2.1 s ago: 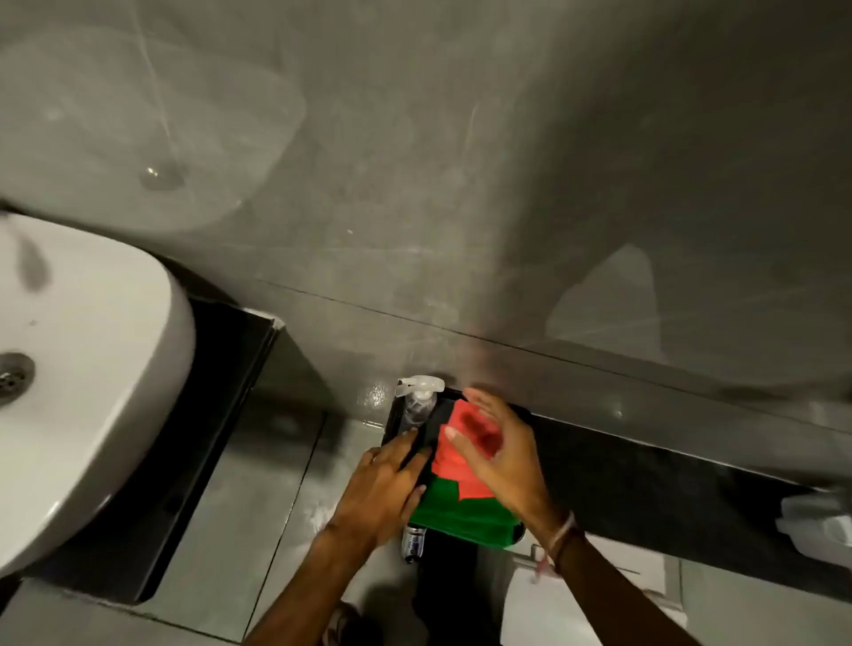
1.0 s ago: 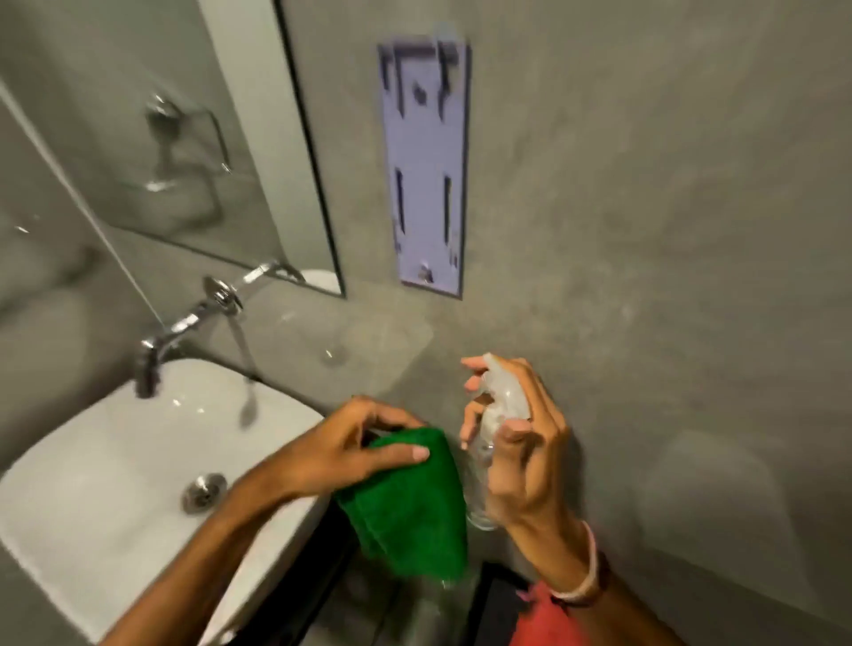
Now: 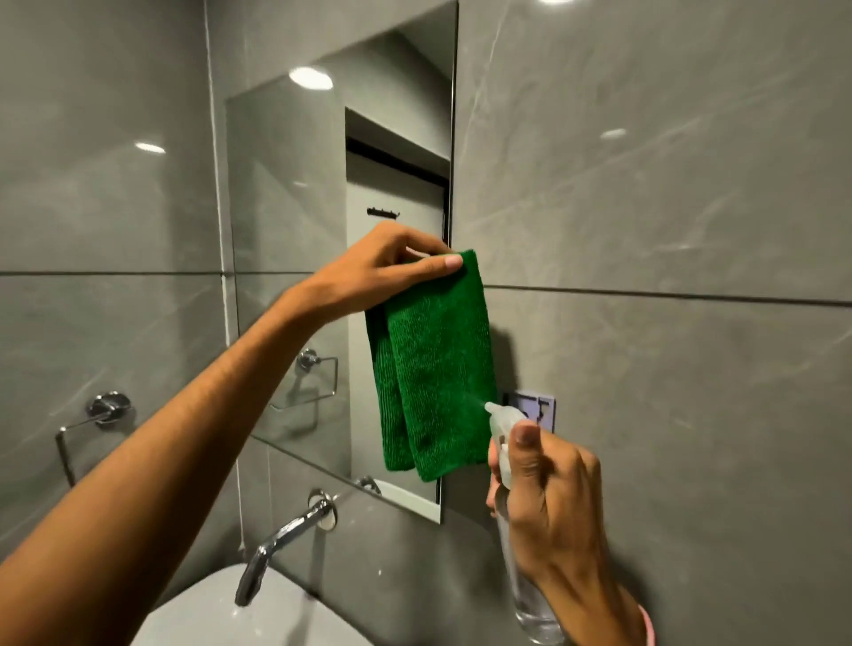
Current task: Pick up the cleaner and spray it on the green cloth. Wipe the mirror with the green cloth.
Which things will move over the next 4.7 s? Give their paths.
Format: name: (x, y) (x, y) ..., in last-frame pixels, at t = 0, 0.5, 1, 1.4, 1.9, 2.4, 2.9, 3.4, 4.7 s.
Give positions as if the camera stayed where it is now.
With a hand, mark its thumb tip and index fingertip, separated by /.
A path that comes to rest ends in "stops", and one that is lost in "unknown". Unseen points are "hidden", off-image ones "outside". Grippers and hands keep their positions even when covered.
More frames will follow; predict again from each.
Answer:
clear spray bottle: (516, 530) outside outside outside stops
green cloth: (431, 366) (471, 559) outside outside (411, 442) (394, 58) (313, 92) (284, 418) (389, 351)
left hand: (454, 262)/(468, 276) (496, 433)/(492, 435) outside outside (328, 366)/(382, 353) (404, 104)/(390, 38) (315, 86)/(298, 57) (281, 416)/(262, 413) (418, 344)/(370, 347)
right hand: (538, 427)/(490, 456) outside outside outside (407, 354)/(401, 368) (469, 177)/(498, 135) (447, 163)/(476, 95) (447, 168)/(459, 83) (506, 165)/(511, 80)

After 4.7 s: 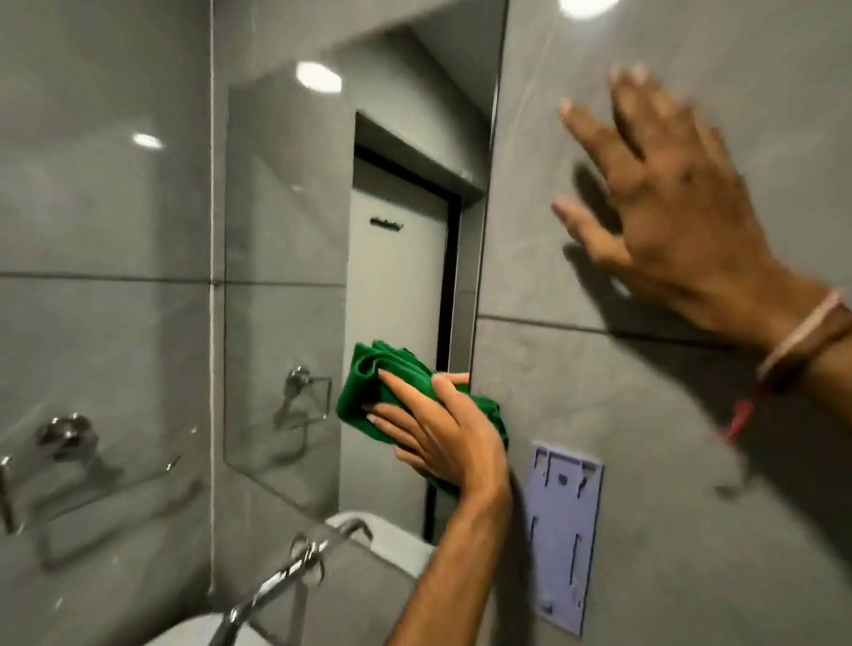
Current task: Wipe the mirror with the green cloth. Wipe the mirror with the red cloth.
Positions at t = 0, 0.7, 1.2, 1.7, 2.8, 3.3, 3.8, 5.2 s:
green cloth: (406, 400) outside outside outside outside stops
red cloth: outside outside outside outside outside (454, 474) (485, 45) (418, 102)
left hand: (434, 386)/(377, 385) outside/(839, 128) outside outside outside (353, 453)/(447, 421) (505, 88)/outside (458, 113)/(439, 48)
right hand: (563, 188)/(574, 90) outside outside outside outside (465, 448)/(469, 346) (525, 182)/(561, 88) (494, 193)/(521, 99)

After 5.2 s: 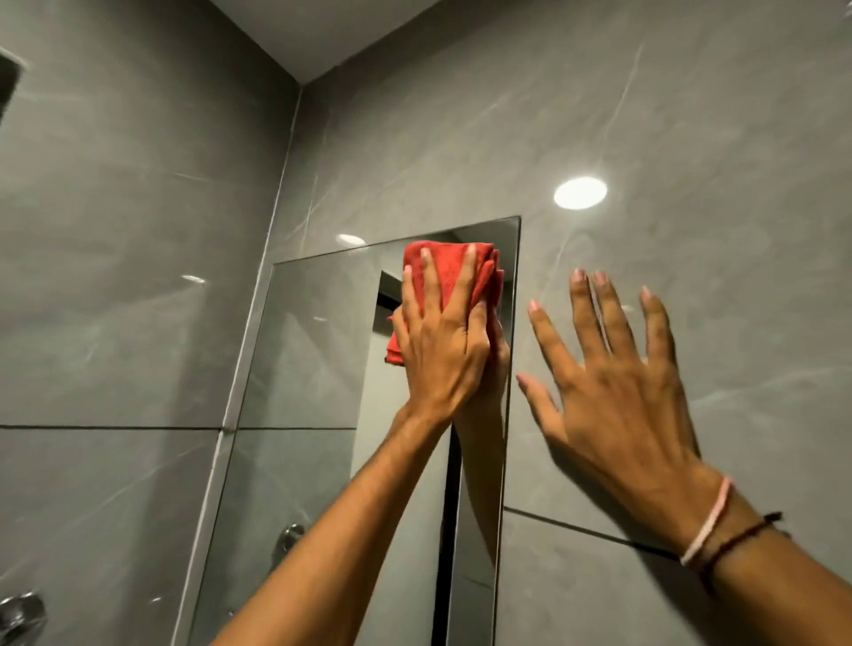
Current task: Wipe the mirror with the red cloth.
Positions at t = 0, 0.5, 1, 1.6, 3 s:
red cloth: (446, 293) (267, 461) outside (669, 186) hidden
left hand: (482, 303)/(465, 252) (282, 465)/(248, 437) outside (643, 253)/(568, 155) unknown
right hand: (519, 381)/(540, 299) (523, 387)/(541, 305) (519, 390)/(545, 308) (719, 223)/(692, 231) unknown

